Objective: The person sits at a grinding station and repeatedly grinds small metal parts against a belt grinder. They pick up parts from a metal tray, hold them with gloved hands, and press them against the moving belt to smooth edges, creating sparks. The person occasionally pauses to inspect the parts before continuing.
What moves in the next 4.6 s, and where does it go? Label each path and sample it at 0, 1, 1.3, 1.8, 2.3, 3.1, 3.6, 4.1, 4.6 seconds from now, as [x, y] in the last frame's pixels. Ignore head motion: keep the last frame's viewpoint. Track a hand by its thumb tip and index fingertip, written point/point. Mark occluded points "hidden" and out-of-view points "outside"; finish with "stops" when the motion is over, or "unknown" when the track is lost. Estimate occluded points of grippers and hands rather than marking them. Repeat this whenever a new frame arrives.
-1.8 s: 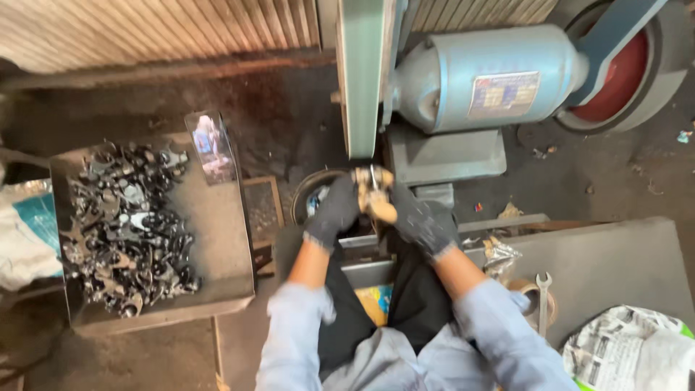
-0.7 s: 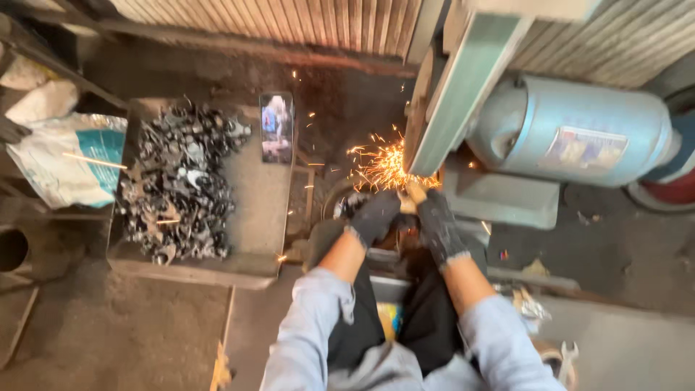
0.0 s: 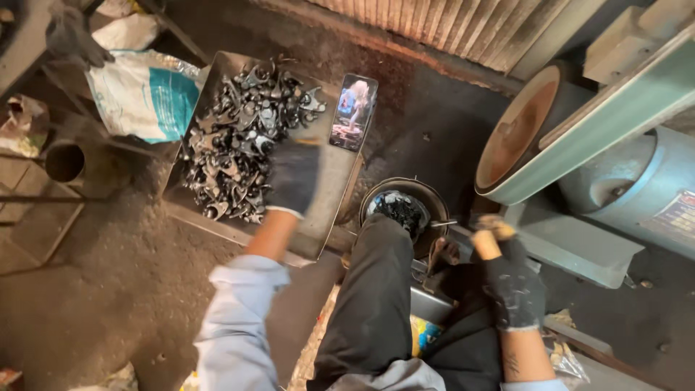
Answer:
forked metal part: hidden [469, 200] [475, 207] [504, 211] [478, 204] [479, 215] [483, 211] [468, 233] [474, 211]
left hand: [326, 163]/[325, 159] [465, 204]/[449, 204] [468, 211]/[470, 210] [491, 218]/[495, 217] [468, 218]/[465, 208] [475, 220]/[477, 211] [476, 212]/[470, 206] [446, 253]/[461, 223] [469, 227]/[476, 219]
right hand: [477, 237]/[479, 224] [469, 205]/[458, 204] [484, 219]/[477, 215] [509, 217]/[508, 210] [483, 214]/[480, 209] [491, 220]/[482, 214] [491, 214]/[480, 211] [476, 257]/[476, 244] [469, 222]/[465, 215]

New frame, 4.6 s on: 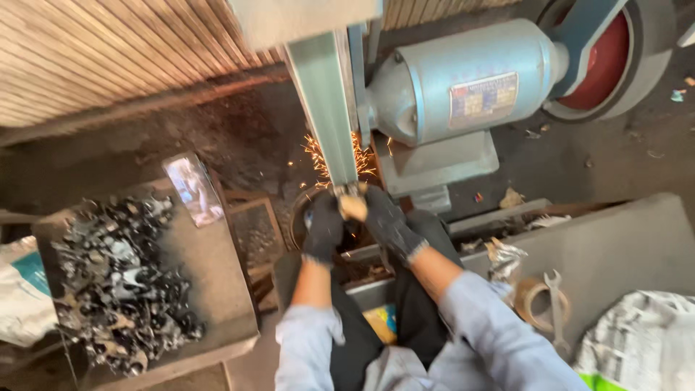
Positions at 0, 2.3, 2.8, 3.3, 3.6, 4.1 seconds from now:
forked metal part: hidden [364, 192] [308, 234] [356, 228] [347, 188] [356, 183]
left hand: [356, 206]/[360, 193] [267, 228]/[267, 216] [303, 249]/[292, 240] [352, 239]/[347, 239] [345, 192]/[337, 193] [359, 189]/[360, 184]
right hand: [347, 207]/[345, 200] [370, 189]/[369, 181] [329, 242]/[322, 228] [366, 229]/[352, 231] [343, 185]/[336, 192] [364, 185]/[360, 185]

